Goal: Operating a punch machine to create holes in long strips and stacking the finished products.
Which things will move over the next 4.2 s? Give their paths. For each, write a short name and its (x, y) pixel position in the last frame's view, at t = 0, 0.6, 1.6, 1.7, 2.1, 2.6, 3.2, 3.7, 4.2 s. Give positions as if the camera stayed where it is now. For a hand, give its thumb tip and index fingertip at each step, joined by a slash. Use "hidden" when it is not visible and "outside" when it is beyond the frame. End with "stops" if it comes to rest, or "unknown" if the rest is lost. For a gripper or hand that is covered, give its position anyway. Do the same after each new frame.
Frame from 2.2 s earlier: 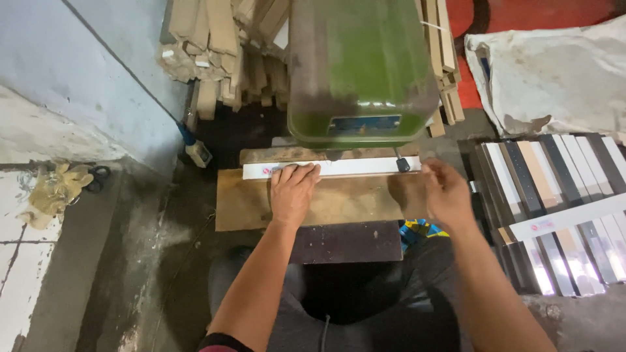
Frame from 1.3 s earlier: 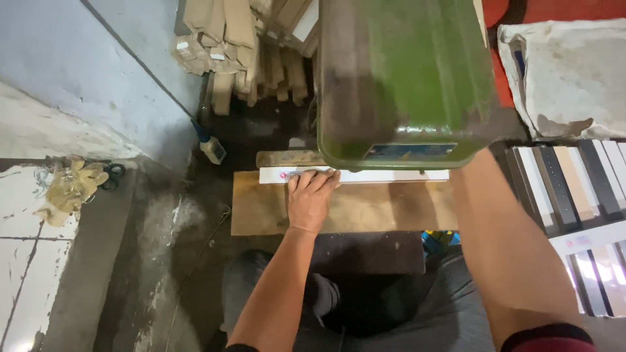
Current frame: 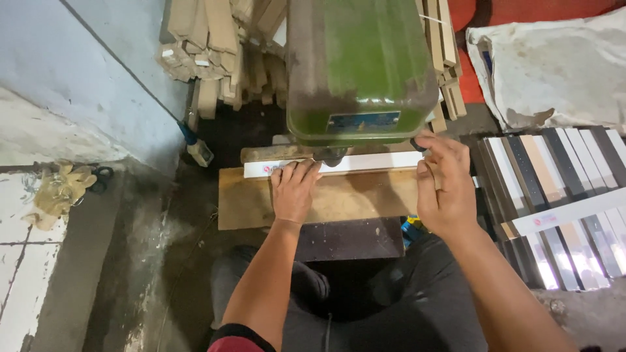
white-faced wooden strip with pink logo: (334, 165) (334, 165) (334, 166) (335, 166) (333, 166) (333, 165) (372, 167) (373, 162) (370, 160)
machine feed lever with black knobs: (419, 143) (435, 112) (409, 157) (416, 146) (404, 160) stops
left hand: (321, 175)/(318, 165) (316, 176)/(320, 165) (307, 178)/(320, 166) (308, 178)/(320, 165) (319, 175)/(318, 166) (246, 175)/(242, 177) (280, 173)/(286, 175) (283, 169)/(288, 172) (296, 170)/(287, 161)
right hand: (425, 163)/(415, 143) (433, 115)/(434, 107) (422, 67)/(419, 52) (419, 77)/(423, 78) (410, 152)/(405, 163) (414, 163)/(415, 165) (459, 164)/(452, 173) (457, 161)/(460, 161) (450, 151)/(444, 152)

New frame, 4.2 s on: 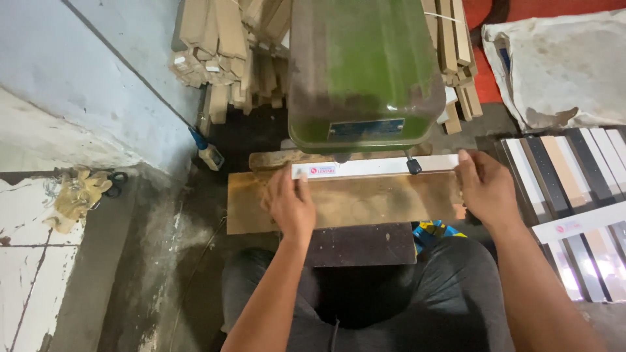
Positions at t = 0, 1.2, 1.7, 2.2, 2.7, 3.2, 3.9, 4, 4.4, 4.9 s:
white-faced wooden strip with pink logo: (379, 166) (377, 167) (382, 168) (385, 167) (387, 166) (389, 167) (385, 169) (387, 167) (392, 166) (421, 165)
machine feed lever with black knobs: (413, 164) (414, 165) (427, 148) (429, 147) (433, 126) (412, 167) stops
left hand: (304, 177)/(295, 167) (330, 191)/(330, 170) (332, 190)/(332, 172) (333, 190)/(335, 171) (335, 190)/(336, 172) (335, 191)/(336, 173) (327, 188)/(329, 173) (313, 184)/(308, 172) (299, 178)/(298, 178) (330, 174)/(332, 176)
right hand: (464, 157)/(458, 157) (425, 53)/(414, 46) (432, 167)/(430, 146) (430, 170)/(428, 147) (442, 135)/(437, 121) (443, 65)/(442, 62) (457, 165)/(444, 164) (479, 167)/(483, 161) (480, 167)/(482, 169) (505, 164)/(514, 167)

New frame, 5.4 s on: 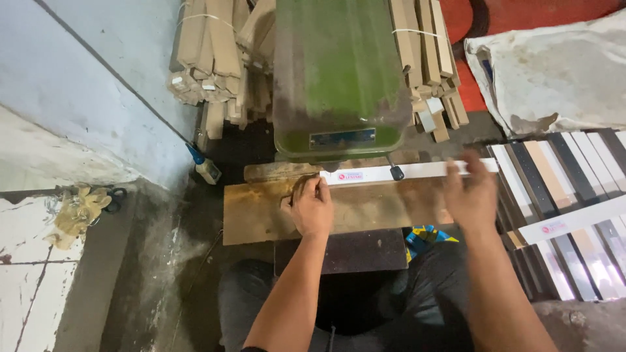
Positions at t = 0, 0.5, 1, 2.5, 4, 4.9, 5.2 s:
white-faced wooden strip with pink logo: (409, 171) (407, 170) (406, 171) (408, 174) (410, 175) (292, 187) (292, 185)
machine feed lever with black knobs: (396, 171) (395, 161) (414, 150) (413, 135) (397, 171) stops
left hand: (321, 179)/(320, 183) (320, 182)/(319, 184) (320, 184)/(319, 183) (322, 180)/(319, 186) (322, 182)/(324, 189) (209, 199)/(208, 197) (240, 190)/(224, 184)
right hand: (449, 166)/(465, 157) (379, 156)/(377, 166) (387, 78)/(377, 75) (416, 141)/(413, 127) (480, 161)/(481, 154) (374, 183)/(383, 181) (373, 178)/(380, 178)

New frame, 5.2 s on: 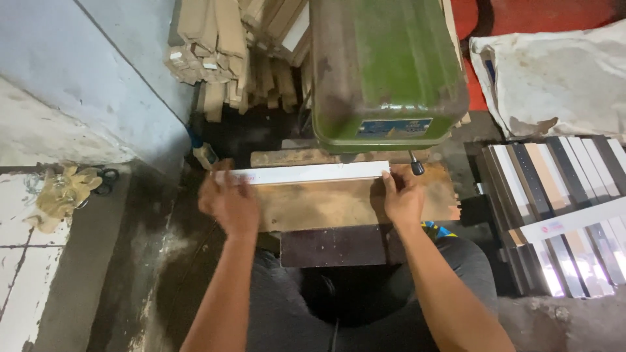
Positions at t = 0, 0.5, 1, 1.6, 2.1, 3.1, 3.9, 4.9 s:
machine feed lever with black knobs: (417, 166) (417, 166) (417, 166) (418, 166) (420, 165) (436, 149) (417, 167) (418, 165)
left hand: (247, 176)/(230, 168) (315, 178)/(310, 169) (316, 179)/(309, 170) (317, 177)/(309, 169) (318, 177)/(309, 170) (336, 178)/(328, 169) (329, 178)/(330, 168) (336, 179)/(329, 169)
right hand: (384, 171)/(390, 171) (390, 169)/(390, 170) (427, 164)/(414, 172) (399, 116)/(391, 120) (437, 73)/(441, 49) (441, 164)/(442, 149) (444, 74)/(446, 61) (419, 170)/(405, 178)

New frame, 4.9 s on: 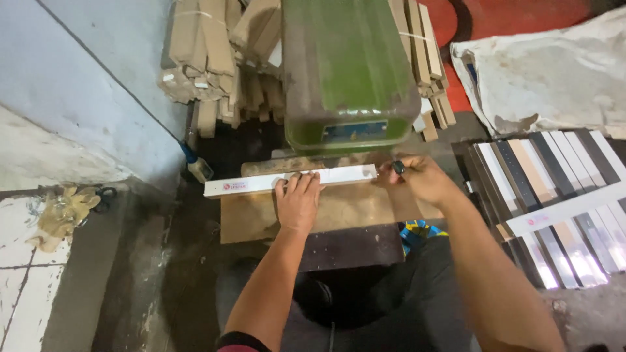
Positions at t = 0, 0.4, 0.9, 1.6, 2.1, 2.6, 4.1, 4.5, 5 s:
white-faced wooden strip with pink logo: (291, 180) (288, 181) (255, 184) stops
machine feed lever with black knobs: (398, 166) (396, 166) (396, 166) (396, 166) (403, 163) (399, 162) (418, 133) (383, 159) (411, 150)
left hand: (323, 185)/(316, 176) (319, 185)/(312, 177) (286, 188)/(280, 181) (311, 185)/(305, 179) (309, 182)/(306, 178) (305, 183)/(305, 178) (315, 184)/(311, 177) (309, 186)/(313, 175) (311, 186)/(313, 175)
right hand: (400, 171)/(388, 179) (367, 177)/(369, 178) (338, 179)/(339, 183) (416, 159)/(402, 182) (375, 134)/(374, 129) (397, 64)/(393, 55) (416, 139)/(418, 129) (415, 95)/(419, 89) (403, 73)/(393, 71)

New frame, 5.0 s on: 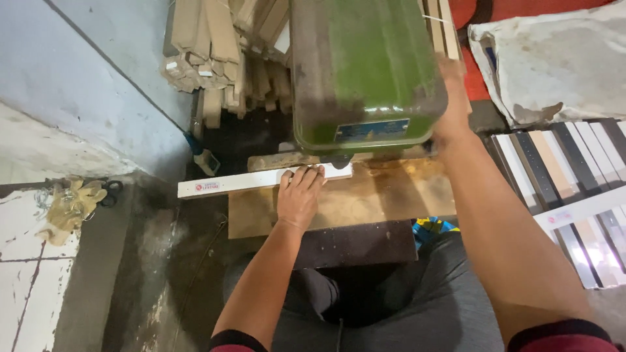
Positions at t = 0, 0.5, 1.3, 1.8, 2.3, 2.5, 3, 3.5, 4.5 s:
white-faced wooden strip with pink logo: (265, 179) (264, 179) (287, 183) (370, 185) (395, 169) (396, 168) (396, 168) (398, 170) (397, 161)
machine feed lever with black knobs: (428, 146) (415, 162) (411, 161) (411, 161) (411, 161) (411, 161) (402, 162) (412, 156) (410, 163)
left hand: (319, 181)/(322, 170) (324, 181)/(321, 172) (223, 186)/(197, 189) (304, 200)/(279, 183) (331, 182)/(321, 166) (331, 179)/(320, 166) (329, 181)/(321, 165) (325, 181)/(323, 165) (329, 174)/(321, 165)
right hand: (423, 62)/(411, 59) (424, 159)/(409, 169) (375, 179)/(378, 185) (460, 174)/(460, 176) (475, 162)/(489, 154) (437, 157)/(431, 159) (406, 164)/(407, 165) (414, 157)/(416, 171) (414, 162)/(409, 166)

